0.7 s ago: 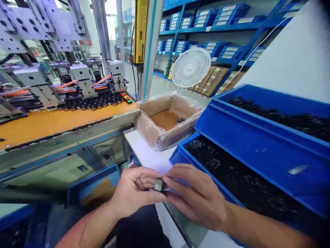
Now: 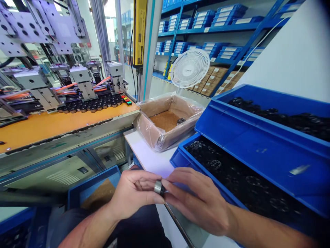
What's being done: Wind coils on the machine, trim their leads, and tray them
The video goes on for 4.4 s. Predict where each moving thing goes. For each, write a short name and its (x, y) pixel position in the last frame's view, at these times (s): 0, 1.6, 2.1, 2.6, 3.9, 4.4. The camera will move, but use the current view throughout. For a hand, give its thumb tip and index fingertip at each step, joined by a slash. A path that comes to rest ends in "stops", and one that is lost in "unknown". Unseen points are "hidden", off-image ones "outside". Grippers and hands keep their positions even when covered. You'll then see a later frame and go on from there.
small metal stator core: (158, 187) (133, 174) (139, 171) (149, 175) (160, 191) (162, 185)
black plastic end cap: (163, 189) (130, 174) (136, 171) (146, 175) hidden hidden
black plastic end cap: hidden hidden hidden (182, 162) (163, 189) (164, 183)
left hand: (165, 205)/(162, 179) (144, 182)/(140, 167) (148, 182)/(145, 167) (158, 190)/(156, 171) (173, 206)/(168, 183) (167, 198)/(165, 175)

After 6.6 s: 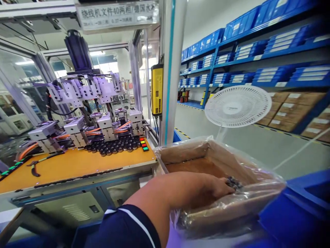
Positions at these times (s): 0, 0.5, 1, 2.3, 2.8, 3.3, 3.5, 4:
small metal stator core: hidden hidden (142, 245) outside outside outside outside outside

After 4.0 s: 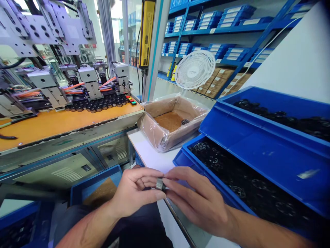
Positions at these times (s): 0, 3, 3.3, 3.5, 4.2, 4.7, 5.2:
small metal stator core: (159, 184) hidden (149, 162) (133, 170) (27, 209) (11, 162) outside
black plastic end cap: (164, 186) hidden (145, 162) (130, 170) (23, 210) hidden hidden
black plastic end cap: hidden hidden (246, 118) (146, 170) (33, 209) (15, 159) hidden

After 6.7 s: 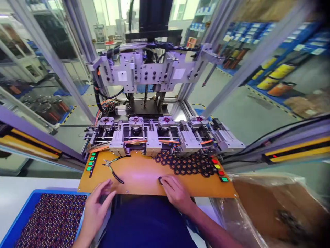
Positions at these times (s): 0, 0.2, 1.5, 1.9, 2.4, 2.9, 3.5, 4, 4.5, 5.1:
cutting pliers with black and yellow handles: (112, 167) (112, 167) (112, 167) (120, 181) (114, 190) (135, 126) (107, 110) (105, 115) (105, 115) (137, 108)
small metal stator core: (160, 180) (167, 179) hidden hidden hidden hidden hidden hidden hidden hidden
left hand: (114, 193)/(112, 181) (116, 197)/(113, 191) (113, 200)/(114, 194) (113, 186)/(123, 182) (105, 197)/(122, 184) (121, 178)/(120, 173) (120, 176)/(120, 172) stops
right hand: (166, 185)/(158, 182) (174, 186)/(165, 179) (120, 182)/(118, 168) (126, 190)/(120, 180) (123, 182)/(108, 210) (136, 126)/(137, 133) (100, 112)/(109, 116) (100, 118)/(105, 118) (99, 120)/(105, 119) (132, 114)/(137, 114)

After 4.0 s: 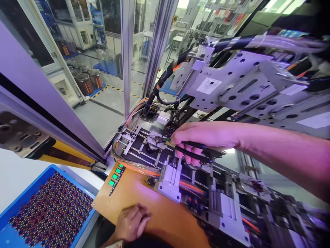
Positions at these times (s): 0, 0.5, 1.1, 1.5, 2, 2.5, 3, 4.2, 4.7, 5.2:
cutting pliers with black and yellow handles: (183, 148) (180, 146) (271, 176) (269, 180) (266, 179) (281, 170) outside outside outside outside
right hand: (169, 146)/(181, 154) (164, 145)/(177, 152) (242, 173)/(260, 185) (241, 174)/(262, 183) (237, 174)/(260, 187) (273, 170)/(280, 187) outside outside outside outside

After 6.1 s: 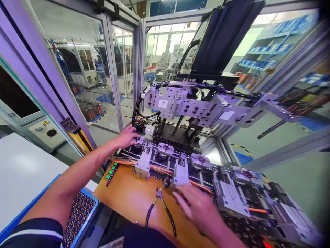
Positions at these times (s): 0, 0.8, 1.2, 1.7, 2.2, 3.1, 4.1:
copper-wound stator: (137, 139) (138, 138) (131, 171) hidden hidden (126, 184) (126, 184)
copper-wound stator: (166, 147) (166, 147) (164, 147) (164, 147) (142, 191) (142, 209) (133, 197)
left hand: (136, 142)/(138, 136) (140, 141)/(141, 137) (130, 174)/(131, 175) (134, 187)/(136, 177) (142, 198)/(144, 186) (142, 213)/(144, 203) (134, 200)/(134, 194)
right hand: (175, 191)/(172, 191) (163, 152)/(163, 150) (162, 151)/(165, 151) (163, 149)/(165, 150) (145, 200)/(138, 198) (152, 230)/(152, 236) outside/(173, 247)

